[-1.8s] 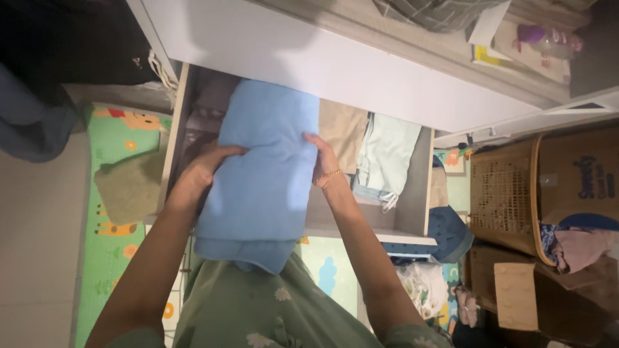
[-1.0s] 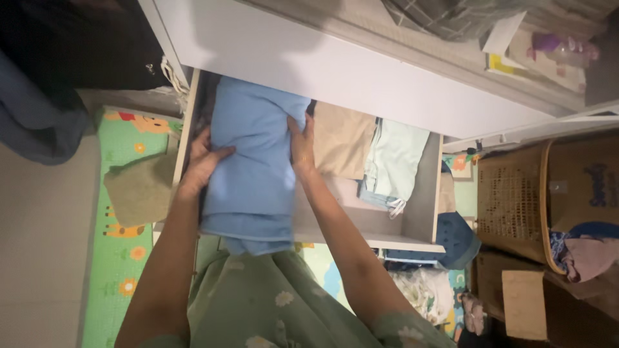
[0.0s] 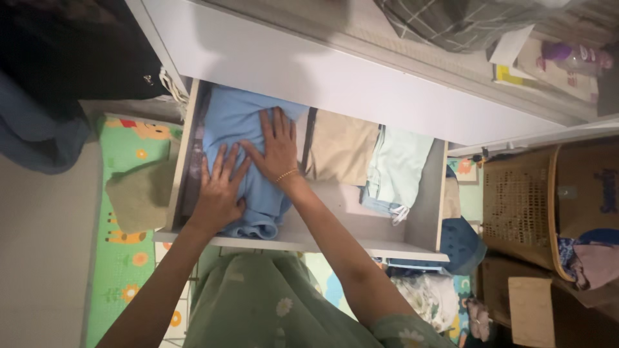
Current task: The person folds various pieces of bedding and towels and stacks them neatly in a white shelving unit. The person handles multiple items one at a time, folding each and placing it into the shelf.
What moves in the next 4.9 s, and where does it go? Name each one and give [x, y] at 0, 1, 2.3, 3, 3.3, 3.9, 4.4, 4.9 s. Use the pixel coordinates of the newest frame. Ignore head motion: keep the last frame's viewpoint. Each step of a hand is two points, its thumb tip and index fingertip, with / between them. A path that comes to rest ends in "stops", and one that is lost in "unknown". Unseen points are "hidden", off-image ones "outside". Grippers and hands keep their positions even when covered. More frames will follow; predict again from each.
large blue folded cloth: [250, 159] [233, 156] [233, 169] stops
beige folded garment: [342, 147] [342, 147] [342, 147] [339, 161] [343, 158] [350, 177] [387, 187] [364, 181]
pale mint drawstring shorts: [398, 168] [398, 168] [398, 168] [398, 168] [398, 168] [398, 168] [410, 182] [374, 192]
left hand: [242, 200]/[248, 157] [237, 185]/[239, 159] [325, 198]/[336, 176] [333, 178]/[312, 161] [330, 177]/[325, 165] [329, 210]/[327, 208] [383, 165]/[374, 157] [359, 171]/[340, 159]
right hand: [242, 143]/[264, 108] [233, 161]/[267, 125] [361, 216]/[371, 191] [364, 226]/[376, 199] [368, 204]/[367, 207] [382, 190]/[368, 182] [412, 191]/[412, 177] [388, 178]/[397, 171]

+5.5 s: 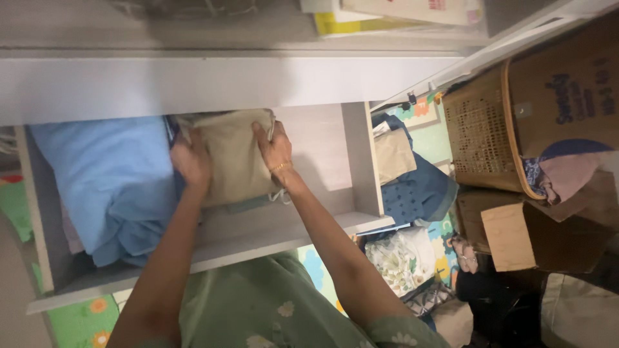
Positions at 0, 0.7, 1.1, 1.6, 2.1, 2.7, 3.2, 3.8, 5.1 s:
beige folded garment: [230, 157] [219, 158] [210, 149] [176, 162] stops
pale mint drawstring shorts: [251, 201] [262, 184] [243, 175] [235, 177] stops
navy patterned folded cloth: [406, 198] [406, 198] [406, 198] [406, 198] [406, 198] [406, 198] [408, 214] [410, 211] [221, 162]
left hand: [196, 132]/[193, 143] [260, 189]/[239, 139] [244, 160]/[221, 112] [268, 155]/[253, 127] [419, 212]/[426, 196] [391, 232]/[382, 216] [380, 226]/[369, 212] [382, 225]/[372, 211] [208, 151]/[200, 130]
right hand: [256, 128]/[266, 130] [253, 163]/[271, 146] [243, 147]/[254, 131] [263, 172]/[269, 146] [405, 208]/[409, 196] [378, 232]/[386, 235] [381, 226]/[382, 225] [395, 226]/[394, 224] [240, 141]/[228, 140]

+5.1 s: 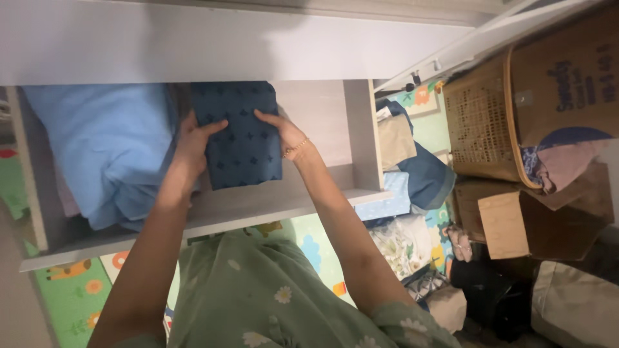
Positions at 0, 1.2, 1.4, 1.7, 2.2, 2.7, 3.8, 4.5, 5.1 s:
navy patterned folded cloth: [240, 133] [225, 111] [223, 111] [224, 113] [204, 124] stops
light blue speckled folded cloth: [389, 196] [389, 196] [389, 196] [389, 196] [389, 196] [389, 196] [376, 199] [424, 208] [245, 130]
left hand: [226, 123]/[218, 103] [218, 115]/[203, 86] [230, 115]/[218, 89] [231, 115]/[219, 90] [300, 135]/[296, 112] [428, 200]/[437, 182] [358, 214]/[357, 194] [423, 217]/[415, 197] [228, 141]/[221, 123]
right hand: [258, 114]/[245, 114] [236, 108]/[257, 81] [230, 116]/[236, 87] [230, 114]/[238, 88] [299, 148]/[303, 117] [409, 194]/[421, 181] [381, 213]/[381, 215] [455, 227]/[452, 208] [273, 143]/[272, 120]

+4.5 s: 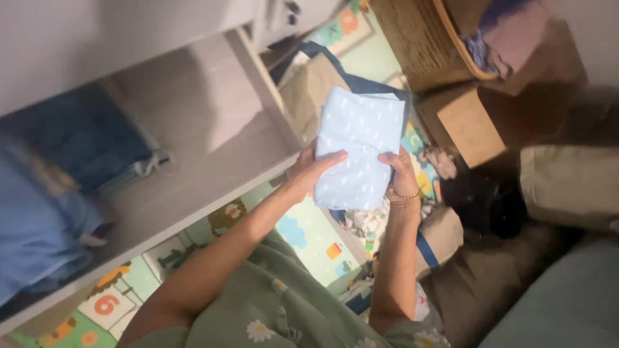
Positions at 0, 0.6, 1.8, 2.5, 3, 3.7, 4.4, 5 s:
light blue speckled folded cloth: [358, 148] [118, 134] [91, 139] [92, 138] [94, 142] [98, 152] stops
left hand: [341, 159]/[337, 141] [89, 153]/[72, 136] [88, 154]/[57, 132] [64, 129]/[31, 106] [74, 120]/[41, 105] [141, 133]/[110, 113] [249, 124]/[242, 102] [343, 163]/[346, 146]
right hand: [382, 157]/[377, 138] [146, 137]/[139, 112] [77, 136]/[53, 117] [95, 123]/[115, 84] [94, 159]/[112, 98] [151, 145]/[154, 110] [243, 139]/[249, 103] [341, 159]/[352, 152]

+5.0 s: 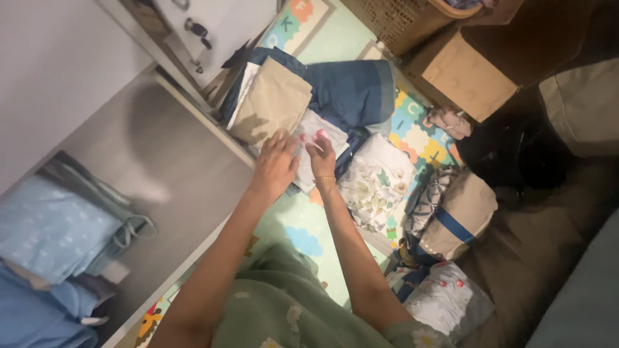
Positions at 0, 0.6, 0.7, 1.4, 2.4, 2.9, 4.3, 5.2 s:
grey folded cloth with pink print: [319, 143] [313, 143] [314, 140] [269, 125] [113, 150] [100, 145] [99, 156] [99, 156]
pale green folded cloth: hidden hidden hidden hidden [316, 137] [316, 137] [316, 137] [308, 149]
left hand: [298, 157]/[296, 137] [293, 161]/[290, 143] [294, 161]/[291, 143] [244, 160]/[240, 140] [154, 192]/[134, 165] [129, 177]/[124, 150] [289, 150]/[292, 139] [282, 161]/[286, 152]
right hand: [309, 146]/[319, 133] [312, 153]/[320, 157] [313, 151]/[316, 151] [290, 140]/[283, 116] [165, 155]/[150, 138] [166, 180]/[139, 160] [291, 156]/[296, 132] [305, 168]/[324, 169]

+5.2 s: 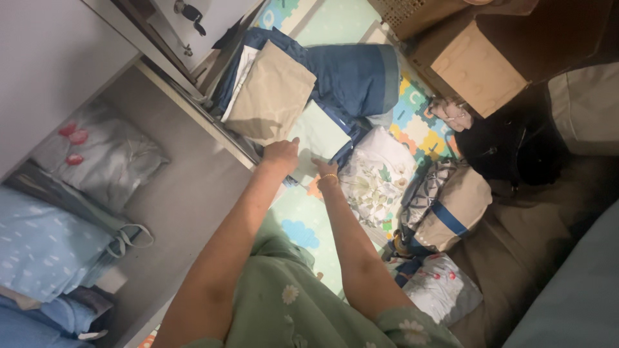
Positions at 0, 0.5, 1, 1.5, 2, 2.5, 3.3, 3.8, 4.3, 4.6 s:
pale green folded cloth: [315, 138] [315, 138] [320, 129] [283, 112] [154, 159] [107, 137] [95, 142] [90, 153] stops
left hand: [291, 153]/[295, 144] [290, 155]/[297, 138] [308, 135]/[294, 117] [254, 129]/[260, 113] [123, 182]/[124, 169] [75, 165]/outside [136, 179]/[105, 150] [170, 153]/[141, 130] [227, 130]/[216, 101] [281, 143]/[286, 113]
right hand: [313, 159]/[333, 159] [312, 154]/[315, 155] [329, 147]/[323, 139] [312, 138]/[298, 124] [159, 164]/[163, 146] [117, 137]/[105, 94] [129, 166]/[102, 145] [170, 157]/[147, 135] [232, 126]/[225, 116] [285, 133]/[281, 124]

